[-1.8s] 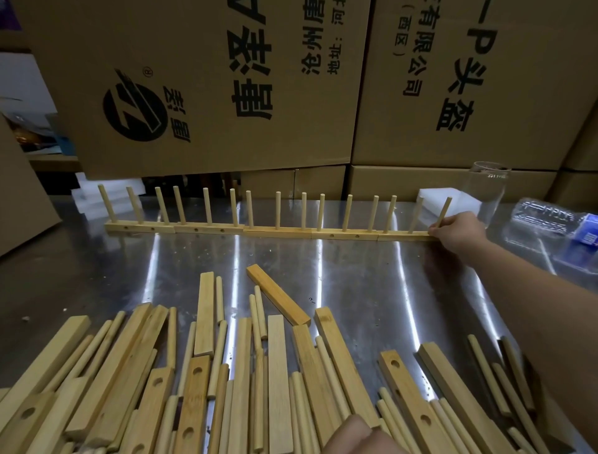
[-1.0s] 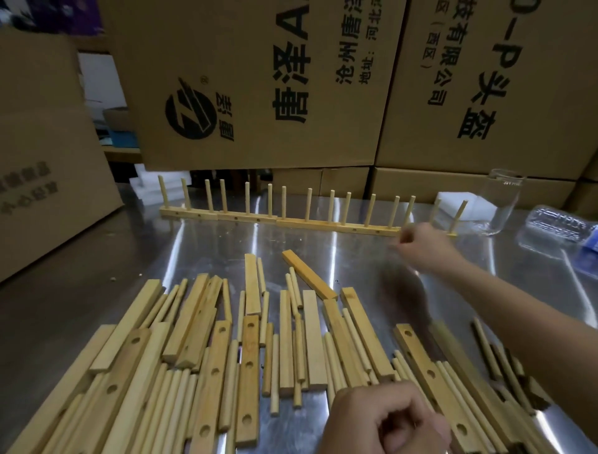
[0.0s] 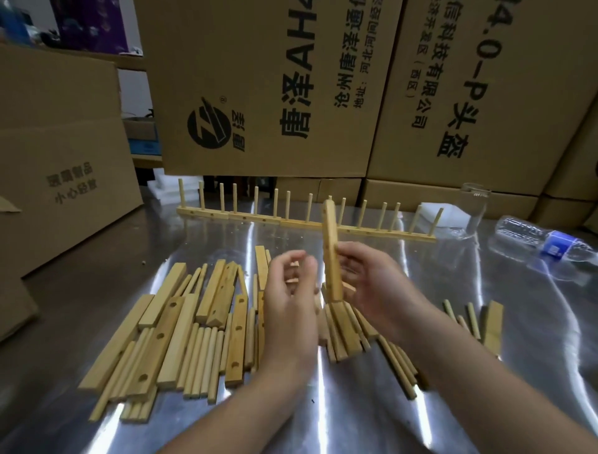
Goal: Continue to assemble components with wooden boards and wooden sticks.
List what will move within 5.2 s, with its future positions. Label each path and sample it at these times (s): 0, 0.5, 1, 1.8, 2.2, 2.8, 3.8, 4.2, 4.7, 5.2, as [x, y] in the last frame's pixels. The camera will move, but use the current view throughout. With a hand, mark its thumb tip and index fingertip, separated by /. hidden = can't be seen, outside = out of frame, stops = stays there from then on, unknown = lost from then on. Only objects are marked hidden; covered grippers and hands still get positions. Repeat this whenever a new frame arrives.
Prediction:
amber wooden board with holes: [332, 249] [315, 289] [318, 277] [317, 285] [324, 275] [321, 291] [316, 284] [316, 275] [317, 284] [328, 289]
wooden dowel: [300, 272] [300, 272] [300, 265] [350, 244] [364, 301] [359, 265] [367, 288] [345, 295] [374, 281] [368, 280]
left hand: [313, 254]/[321, 257] [311, 272]/[333, 282] [313, 267]/[332, 276] [312, 273]/[329, 268] [315, 269]/[330, 259] [317, 283]/[331, 265] [311, 277]/[332, 270] [330, 273]/[338, 281] [310, 267]/[337, 276] [325, 270]/[350, 279]
right hand: [335, 247]/[318, 251] [304, 257]/[307, 265] [299, 253]/[305, 254] [359, 216]/[352, 218] [367, 268]/[360, 269] [382, 264]/[391, 273] [345, 289]/[355, 284] [340, 299]/[345, 292] [362, 275]/[367, 281] [359, 276]/[356, 270]

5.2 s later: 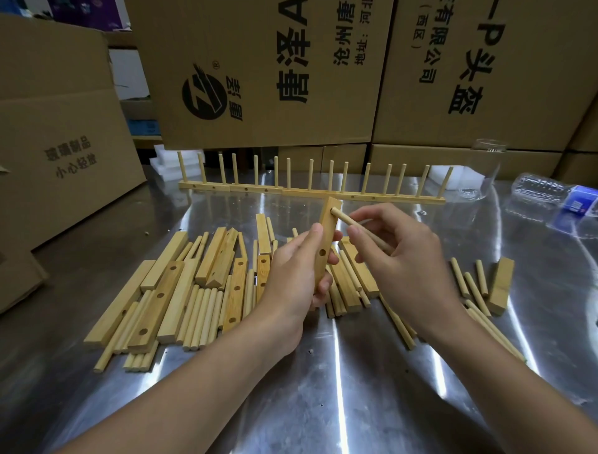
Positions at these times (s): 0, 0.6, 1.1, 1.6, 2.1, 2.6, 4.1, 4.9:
amber wooden board with holes: [324, 245] [337, 243] [340, 243] [338, 235] [326, 234] [325, 241] [327, 243] [345, 244]
wooden dowel: [362, 230] [371, 232] [383, 235] [366, 218] [370, 207] [378, 215] [381, 228] [391, 239]
left hand: [318, 224]/[345, 233] [344, 239]/[341, 199] [359, 269]/[351, 203] [350, 262]/[351, 189] [348, 249]/[340, 201] [342, 240]/[345, 202] [338, 225]/[355, 206] [372, 275]/[363, 193]
right hand: [354, 228]/[350, 222] [362, 226]/[358, 244] [359, 230]/[357, 242] [372, 218]/[355, 238] [371, 215]/[355, 218] [377, 211]/[385, 215] [368, 223]/[363, 239] [372, 233]/[367, 251]

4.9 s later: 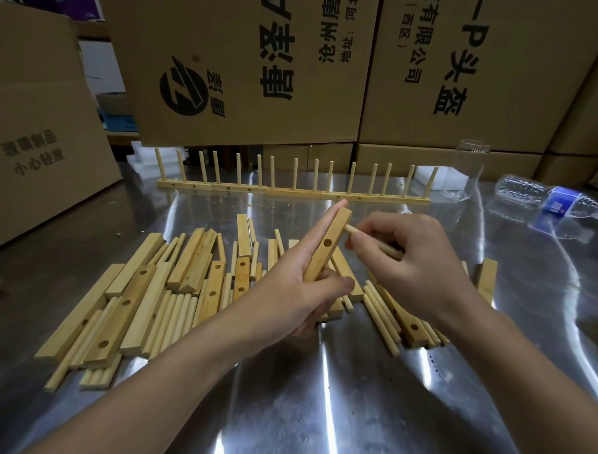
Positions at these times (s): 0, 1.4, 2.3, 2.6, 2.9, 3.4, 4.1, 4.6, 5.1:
amber wooden board with holes: [325, 247] [318, 282] [323, 285] [323, 288] [326, 288] [293, 272] [283, 262] stops
wooden dowel: [374, 242] [340, 209] [355, 205] [348, 210] [348, 211] [296, 203] [309, 198] [325, 208] [332, 215]
wooden dowel: [279, 242] [279, 242] [280, 239] [290, 233] [302, 236] [328, 197] [318, 238] [311, 248] [318, 255]
left hand: [353, 279]/[344, 192] [327, 239]/[341, 219] [345, 231]/[362, 201] [342, 238]/[357, 212] [341, 243]/[353, 215] [301, 230]/[313, 250] [282, 225]/[292, 203] [284, 220]/[297, 196] [289, 220]/[302, 196]
right hand: [354, 235]/[349, 254] [343, 227]/[331, 226] [268, 222]/[283, 231] [299, 191]/[302, 200] [296, 224]/[302, 229] [341, 192]/[344, 190] [323, 238]/[318, 240] [311, 254]/[312, 241] [308, 261]/[305, 256]

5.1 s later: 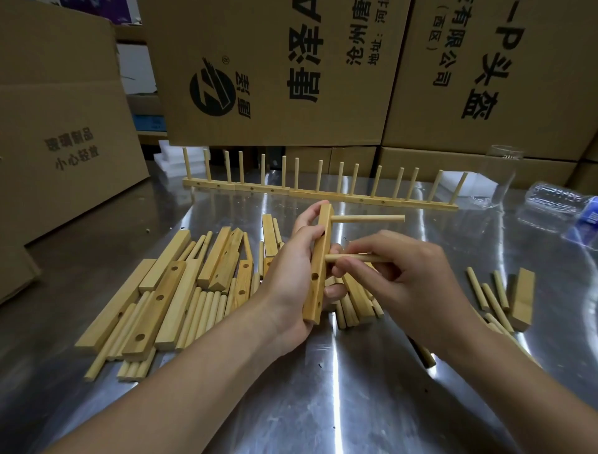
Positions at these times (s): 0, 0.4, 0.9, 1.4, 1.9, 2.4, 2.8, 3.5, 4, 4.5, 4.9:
amber wooden board with holes: [318, 263] [321, 266] [316, 268] [322, 275] [323, 265] [310, 258] [311, 261] [298, 255] stops
wooden dowel: [367, 218] [368, 222] [354, 218] [345, 207] [344, 190] [324, 183] [326, 188] [311, 187] [318, 192] [323, 192] [323, 194]
wooden dowel: [358, 257] [361, 263] [359, 256] [349, 246] [331, 227] [314, 216] [320, 222] [314, 221] [322, 228] [327, 229] [328, 231]
wooden dowel: [277, 231] [277, 231] [277, 231] [277, 231] [272, 230] [279, 223] [283, 219] [360, 240] [361, 265] [344, 279] [340, 281]
pale wooden board with holes: [269, 235] [269, 235] [269, 235] [269, 235] [269, 235] [260, 225] stops
left hand: [323, 221]/[337, 198] [328, 216]/[339, 197] [316, 224]/[325, 201] [317, 231]/[328, 210] [319, 219]/[329, 192] [307, 215]/[318, 188] [305, 216]/[319, 196] [290, 220]/[303, 198] stops
right hand: [344, 263]/[339, 259] [340, 266]/[341, 267] [357, 258]/[365, 251] [365, 266]/[365, 257] [347, 236]/[359, 234] [316, 253]/[342, 255] [323, 212]/[297, 216] [363, 239]/[361, 242] [370, 257]/[368, 260] [343, 275]/[347, 274] [338, 279]/[342, 276]

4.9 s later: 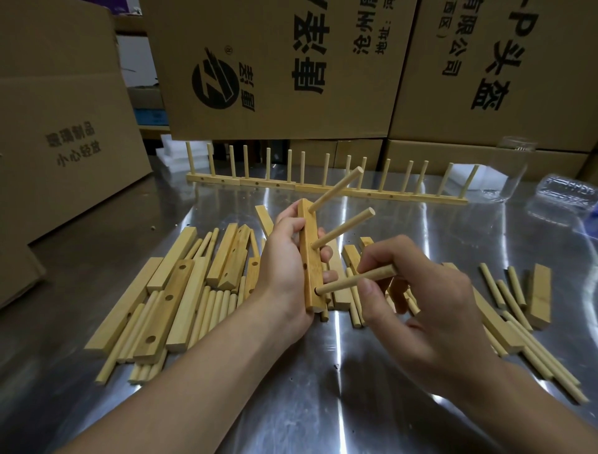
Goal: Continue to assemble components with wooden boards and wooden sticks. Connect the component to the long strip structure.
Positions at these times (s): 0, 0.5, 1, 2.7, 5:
amber wooden board with holes: [311, 255] [310, 254] [303, 254] hidden [209, 178]
wooden dowel: [335, 189] [337, 190] [330, 191] hidden [183, 156]
wooden dowel: [343, 228] [346, 230] [340, 230] hidden [204, 158]
wooden dowel: [356, 280] [352, 275] [348, 275] hidden [226, 160]

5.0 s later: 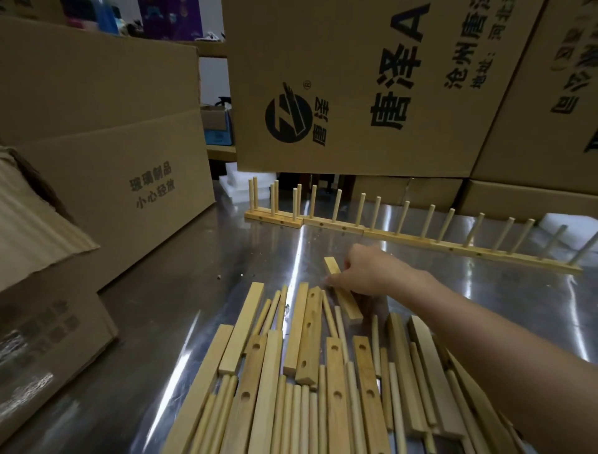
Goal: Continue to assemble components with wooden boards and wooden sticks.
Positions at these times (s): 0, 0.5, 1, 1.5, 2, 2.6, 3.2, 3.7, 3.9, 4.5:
pale wooden board with holes: hidden hidden hidden [229, 241] [227, 242] [236, 243] [259, 250] [416, 326] [433, 339] [417, 345]
wooden dowel: [329, 314] [329, 314] [322, 321] [314, 330] [336, 318] stops
wooden dowel: [341, 334] [341, 334] [341, 334] [341, 334] [341, 334] [340, 328] [364, 285] [521, 298] [512, 326] [501, 355]

